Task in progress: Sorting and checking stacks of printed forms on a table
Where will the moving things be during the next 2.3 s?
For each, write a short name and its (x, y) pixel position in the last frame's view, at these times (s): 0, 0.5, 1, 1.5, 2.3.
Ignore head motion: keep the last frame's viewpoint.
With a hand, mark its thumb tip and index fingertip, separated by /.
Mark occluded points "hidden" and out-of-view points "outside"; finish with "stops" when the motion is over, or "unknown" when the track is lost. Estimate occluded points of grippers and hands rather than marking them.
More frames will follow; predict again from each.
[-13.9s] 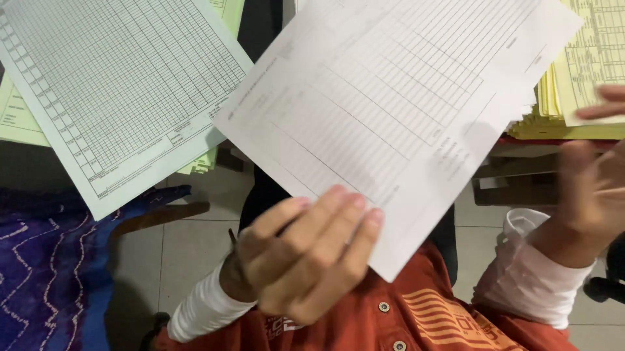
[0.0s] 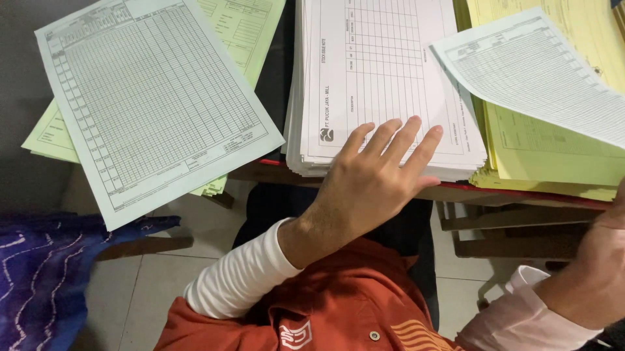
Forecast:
pale blue grid form: hidden hidden (420, 122) (345, 143) (115, 103)
left hand: (437, 180)/(435, 130) (388, 159)/(414, 142) (351, 150)/(351, 151) (367, 230)/(361, 230) (173, 158)/(173, 140)

